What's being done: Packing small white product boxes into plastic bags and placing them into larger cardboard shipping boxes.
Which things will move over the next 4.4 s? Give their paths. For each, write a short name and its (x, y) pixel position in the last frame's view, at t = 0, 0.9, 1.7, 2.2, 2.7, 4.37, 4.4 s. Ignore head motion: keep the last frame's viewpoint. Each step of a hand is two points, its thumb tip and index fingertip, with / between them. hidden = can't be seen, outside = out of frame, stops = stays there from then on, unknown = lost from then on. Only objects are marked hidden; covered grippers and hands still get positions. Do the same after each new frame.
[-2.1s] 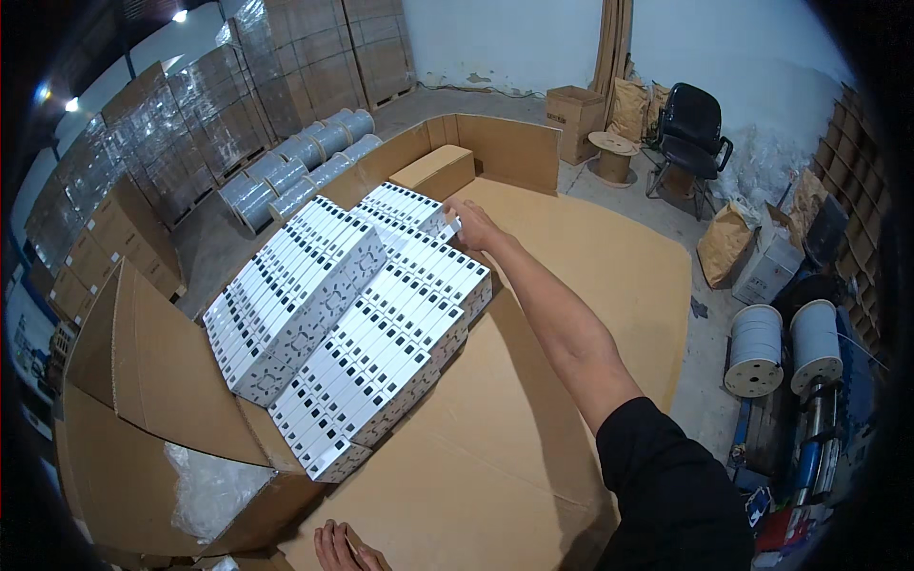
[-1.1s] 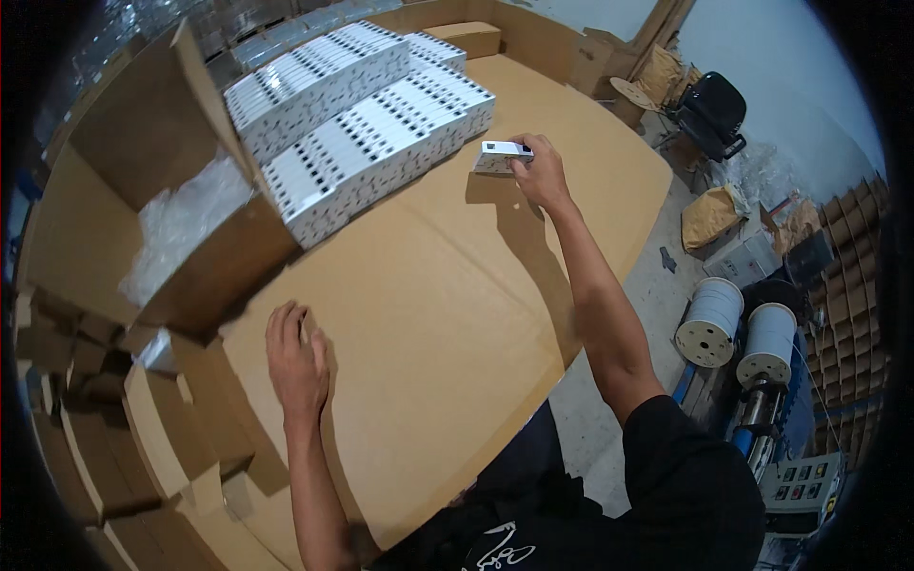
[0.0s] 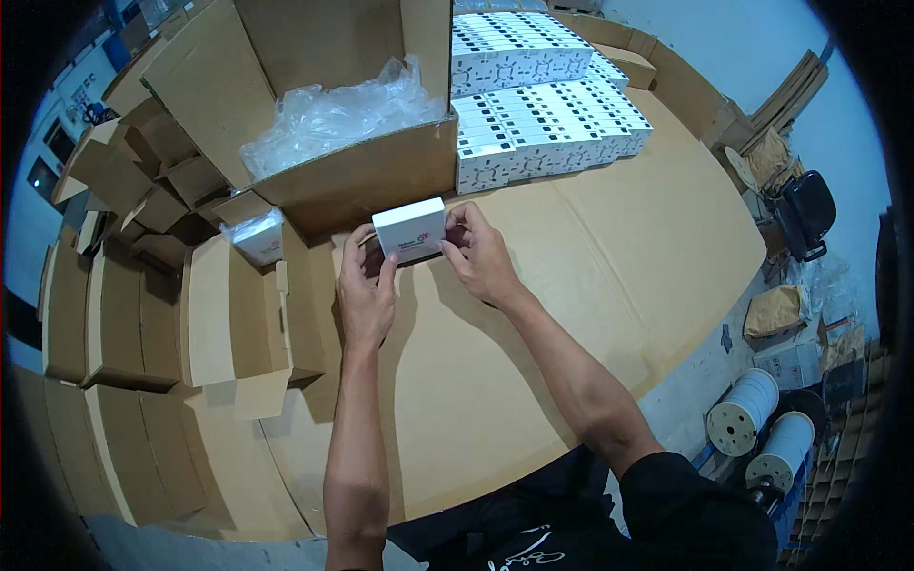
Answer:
clear plastic bag: hidden hidden (357, 103) (354, 108) (343, 97) (435, 323) (435, 323)
left hand: (392, 256)/(372, 225) (362, 224)/(334, 185) (357, 111)/(365, 96) (352, 119)/(354, 103) (337, 74)/(335, 71) (410, 303)/(393, 285) (408, 302)/(392, 286)
right hand: (444, 243)/(449, 227) (482, 252)/(480, 228) (480, 264)/(477, 242) (477, 261)/(476, 243) (476, 259)/(476, 243) (453, 296)/(446, 282) (453, 291)/(447, 277)

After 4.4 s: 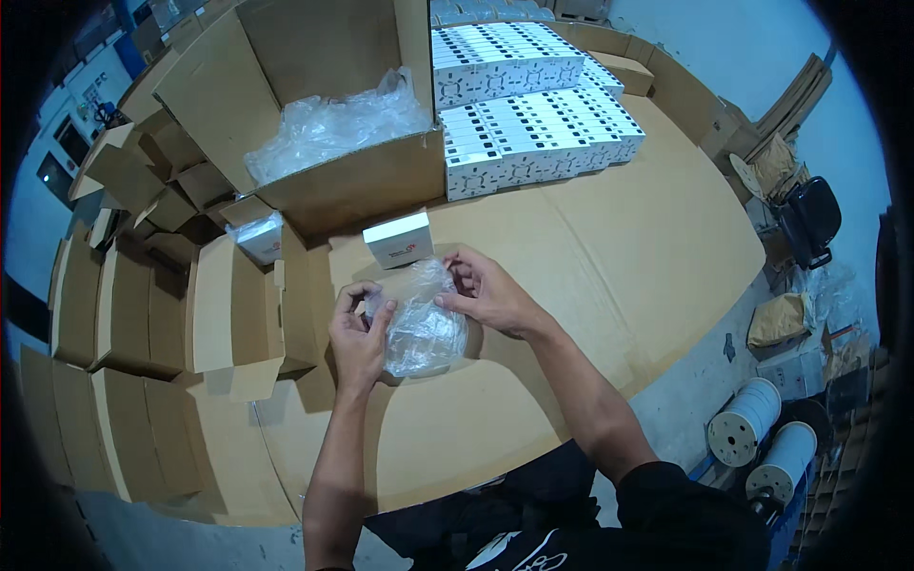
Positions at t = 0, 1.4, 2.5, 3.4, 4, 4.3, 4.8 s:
clear plastic bag: (420, 323) (418, 328) (398, 279) (404, 300) (401, 320) stops
left hand: (395, 303)/(381, 287) (388, 306)/(375, 295) (371, 305)/(371, 293) (376, 302)/(372, 300) (352, 301)/(351, 289) (354, 303)/(348, 299) (344, 305)/(340, 310)
right hand: (437, 292)/(432, 280) (433, 287)/(432, 290) (427, 309)/(428, 309) (433, 276)/(430, 271) (423, 285)/(424, 287) (415, 296)/(420, 295) (412, 304)/(429, 303)

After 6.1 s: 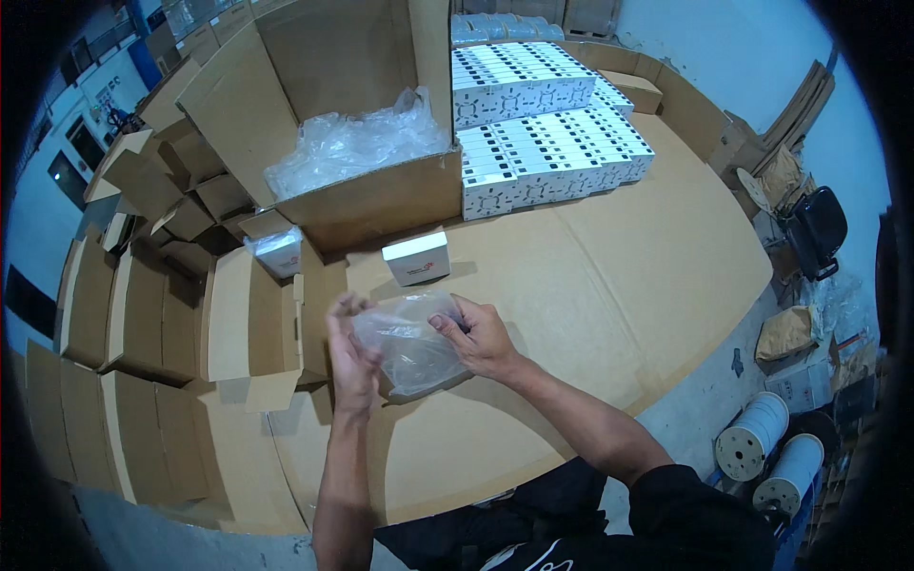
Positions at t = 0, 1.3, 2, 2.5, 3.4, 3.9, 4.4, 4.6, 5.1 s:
small white product box: (417, 258) (417, 258) (417, 258) (422, 227) (415, 278) (411, 305) (406, 279) (406, 292) (404, 292)
clear plastic bag: (411, 343) (411, 336) (413, 316) (414, 319) (414, 328) (418, 330) (412, 304) (408, 299) (402, 286)
left hand: (387, 338)/(362, 304) (430, 358)/(411, 325) (424, 348)/(404, 324) (425, 351)/(404, 323) (420, 351)/(400, 319) (402, 318)/(402, 309) (381, 284)/(392, 279) (366, 284)/(382, 276) (368, 283)/(374, 264)
right hand: (429, 320)/(435, 319) (423, 339)/(420, 324) (443, 262)/(434, 238) (457, 239)/(465, 226) (446, 260)/(454, 254) (435, 273)/(439, 265) (441, 265)/(439, 261) (442, 263)/(440, 258) (433, 270)/(431, 256)

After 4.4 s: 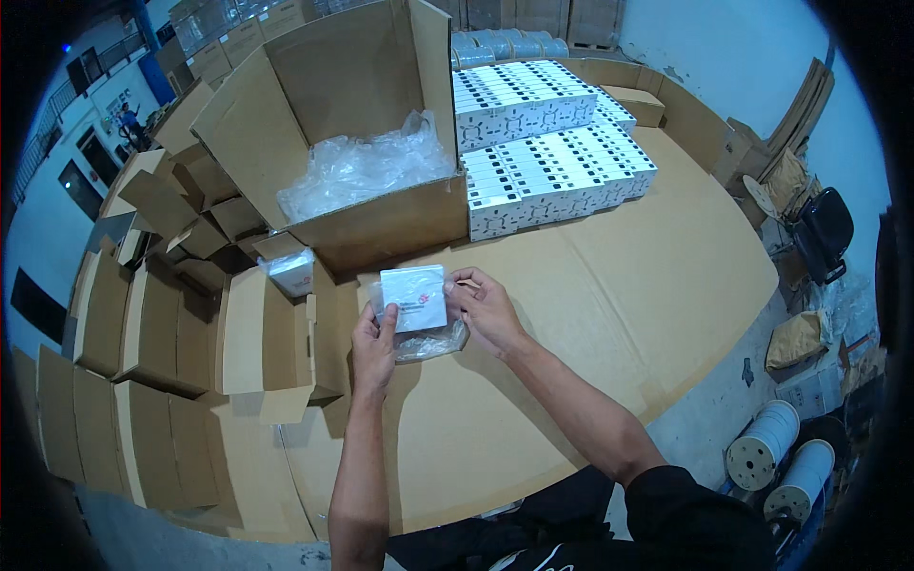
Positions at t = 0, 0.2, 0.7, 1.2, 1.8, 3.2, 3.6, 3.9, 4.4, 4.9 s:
small white product box: (414, 298) (414, 311) (411, 311) (420, 322) (419, 322) (414, 320) (413, 321) (399, 303) (292, 258) (289, 279)
clear plastic bag: (420, 323) (415, 318) (408, 306) (418, 320) (416, 316) (413, 321) (409, 323) (391, 307) (284, 259) (281, 280)
left hand: (390, 303)/(400, 298) (375, 303)/(391, 295) (377, 302)/(382, 284) (398, 317)/(398, 317) (386, 307)/(376, 323) (409, 322)/(398, 304) (414, 321)/(403, 307) (420, 373)/(371, 335) (427, 463)/(395, 430) (425, 461)/(396, 428)
right hand: (448, 285)/(445, 280) (448, 283)/(446, 278) (439, 290)/(438, 277) (434, 308)/(428, 304) (434, 297)/(443, 295) (433, 313)/(429, 296) (437, 313)/(424, 299) (430, 291)/(418, 277) (327, 251)/(324, 232) (308, 261)/(302, 252)

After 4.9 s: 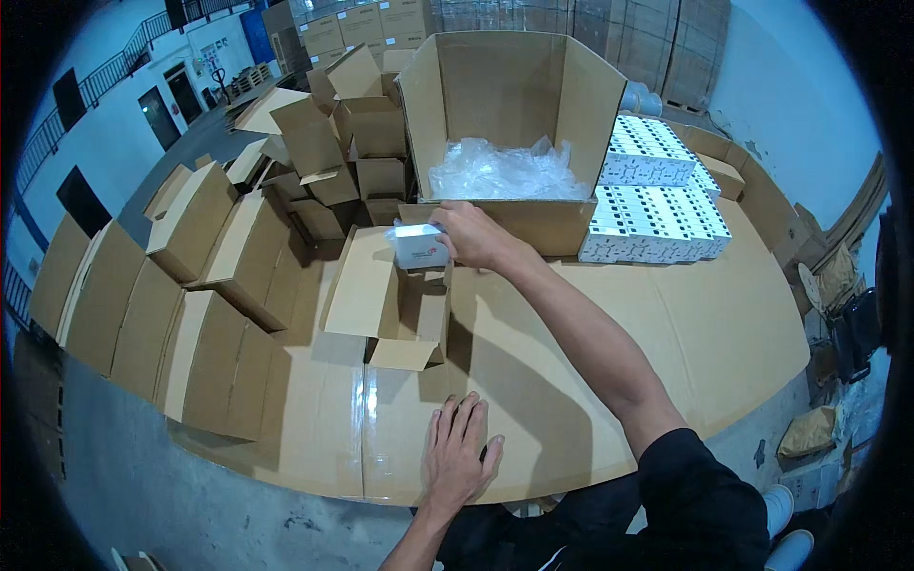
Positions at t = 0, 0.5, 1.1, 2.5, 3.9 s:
small white product box: hidden hidden hidden (708, 200) (652, 253)
left hand: (498, 441)/(482, 404) (497, 441)/(482, 406) (498, 432)/(487, 394) (546, 310)/(548, 287) (552, 307)/(547, 292)
right hand: (441, 237)/(437, 227) (436, 251)/(427, 235) (441, 262)/(430, 243) (706, 208)/(707, 190) (655, 264)/(660, 247)

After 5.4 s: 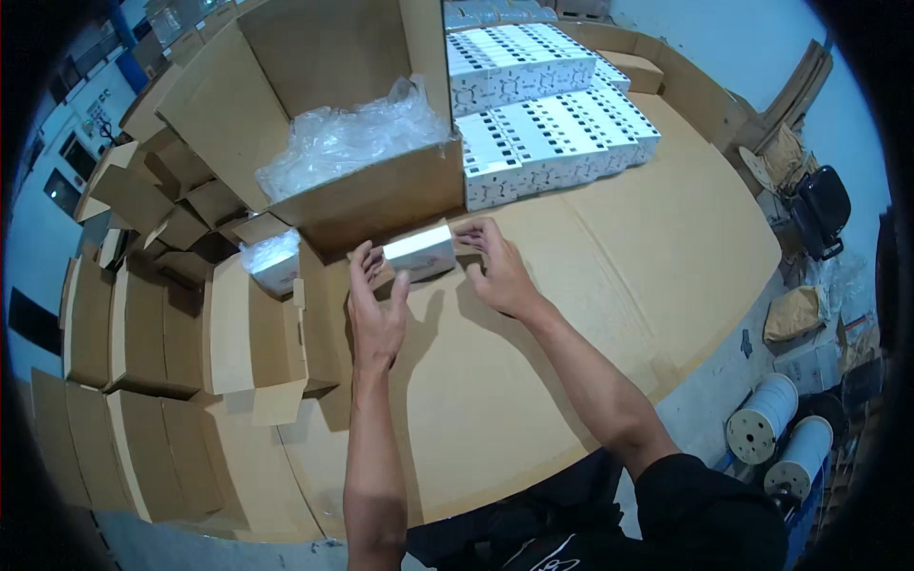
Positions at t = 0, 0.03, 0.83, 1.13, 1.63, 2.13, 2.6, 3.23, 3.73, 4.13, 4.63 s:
clear plastic bag: hidden hidden hidden (309, 142) (294, 87) (404, 292) (427, 312) (429, 345) (415, 339) (411, 296) (405, 316)
left hand: (399, 279)/(375, 250) (393, 278)/(370, 249) (317, 121)/(293, 122) (303, 137)/(294, 134) (287, 85)/(288, 78) (385, 298)/(383, 277) (396, 332)/(392, 316) (372, 311)/(383, 315) (370, 313)/(389, 318) (376, 324)/(385, 318) (370, 321)/(375, 307)
right hand: (468, 261)/(463, 232) (474, 260)/(468, 230) (485, 269)/(479, 245) (485, 268)/(479, 247) (482, 262)/(479, 242) (458, 271)/(457, 255) (447, 278)/(446, 282) (435, 301)/(440, 296) (449, 316)/(430, 292) (450, 289)/(453, 297) (445, 302)/(451, 308)

